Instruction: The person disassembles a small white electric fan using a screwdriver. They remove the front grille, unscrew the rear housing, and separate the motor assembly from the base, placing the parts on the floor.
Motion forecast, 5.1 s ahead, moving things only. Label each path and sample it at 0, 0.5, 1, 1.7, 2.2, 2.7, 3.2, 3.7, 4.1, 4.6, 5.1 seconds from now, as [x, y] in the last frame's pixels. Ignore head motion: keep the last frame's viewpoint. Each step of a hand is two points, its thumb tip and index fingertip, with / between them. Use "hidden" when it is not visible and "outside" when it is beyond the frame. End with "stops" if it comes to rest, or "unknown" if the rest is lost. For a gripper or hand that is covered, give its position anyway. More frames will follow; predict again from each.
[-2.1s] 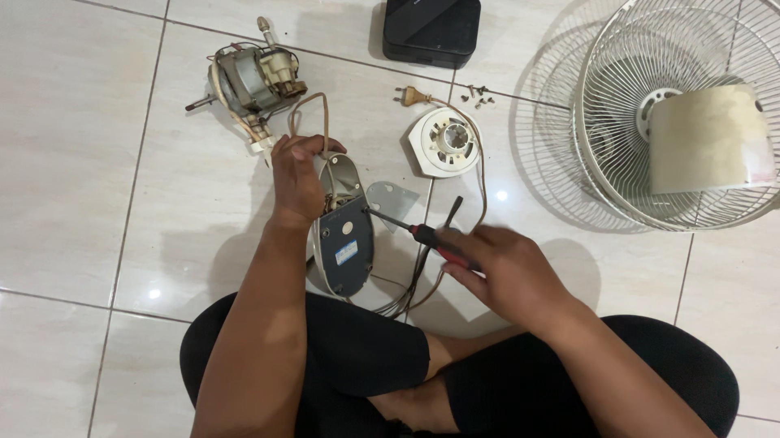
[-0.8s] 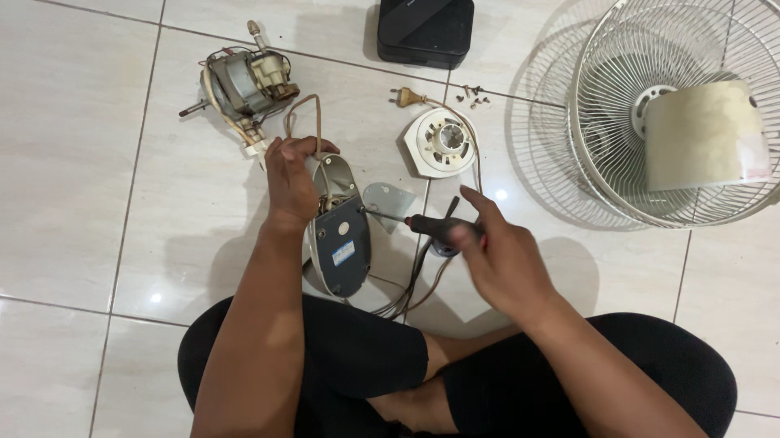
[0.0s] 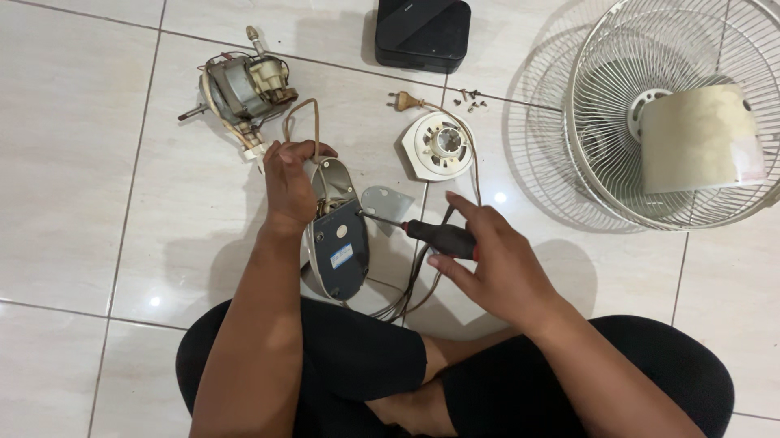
red and black screwdriver: [420, 231] [424, 232] [421, 240] [426, 233] [422, 235] [425, 234] [422, 241] [452, 219] [506, 210] [513, 221] [521, 233]
small metal screw: [360, 212] [359, 213] [359, 213] [361, 212] [359, 213] [359, 213] [360, 212] [380, 204] [441, 192] hidden hidden
right hand: [433, 259]/[452, 192] [444, 253]/[445, 191] [442, 251]/[450, 212] [443, 257]/[464, 196] [462, 262]/[434, 214] [449, 258]/[446, 209] [433, 261]/[442, 219] [480, 239]/[480, 219] [527, 226]/[524, 211] [464, 202]/[472, 193] [476, 179]/[477, 179]

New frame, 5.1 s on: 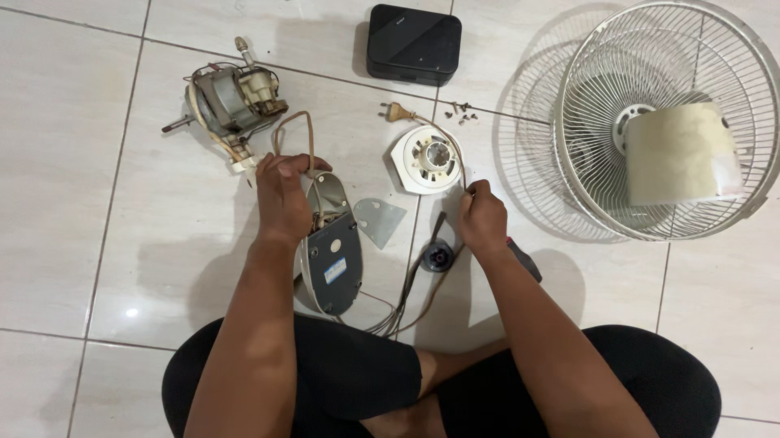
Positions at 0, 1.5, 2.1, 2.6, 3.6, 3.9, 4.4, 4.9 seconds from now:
red and black screwdriver: [512, 247] [504, 233] [384, 289] [384, 291] [385, 284] [371, 292] [366, 289] [372, 276]
left hand: [285, 163]/[326, 174] [302, 159]/[335, 171] [302, 160]/[335, 172] [303, 161]/[337, 172] [299, 163]/[335, 172] [297, 161]/[333, 171] [291, 156]/[331, 167] [287, 159]/[326, 169]
right hand: [467, 193]/[469, 193] [501, 252]/[507, 234] [410, 324]/[394, 284] [408, 325]/[395, 286] [399, 311]/[397, 275] [400, 338]/[390, 300] [384, 339]/[393, 287] [390, 315]/[398, 267]

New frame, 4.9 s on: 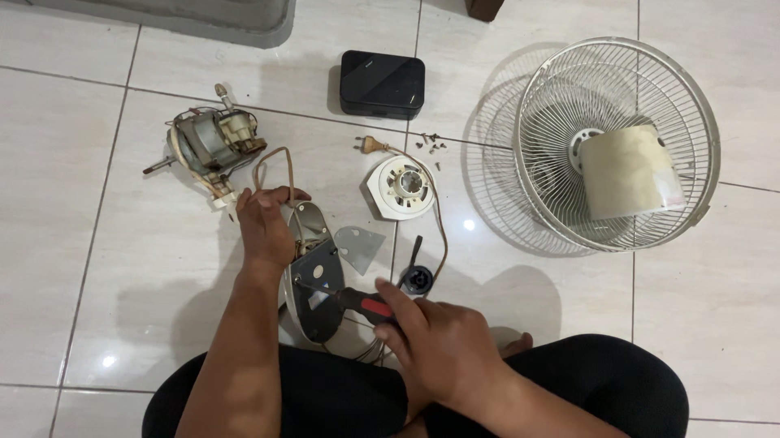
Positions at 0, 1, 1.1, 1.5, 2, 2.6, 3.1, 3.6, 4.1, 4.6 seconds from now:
right hand: [373, 337]/[378, 290] [379, 330]/[378, 275] [382, 335]/[377, 278] [376, 334]/[380, 282] [376, 345]/[391, 272] [389, 324]/[400, 256] [382, 333]/[388, 271] [391, 329]/[389, 272] [394, 322]/[401, 258] [395, 321]/[396, 280]

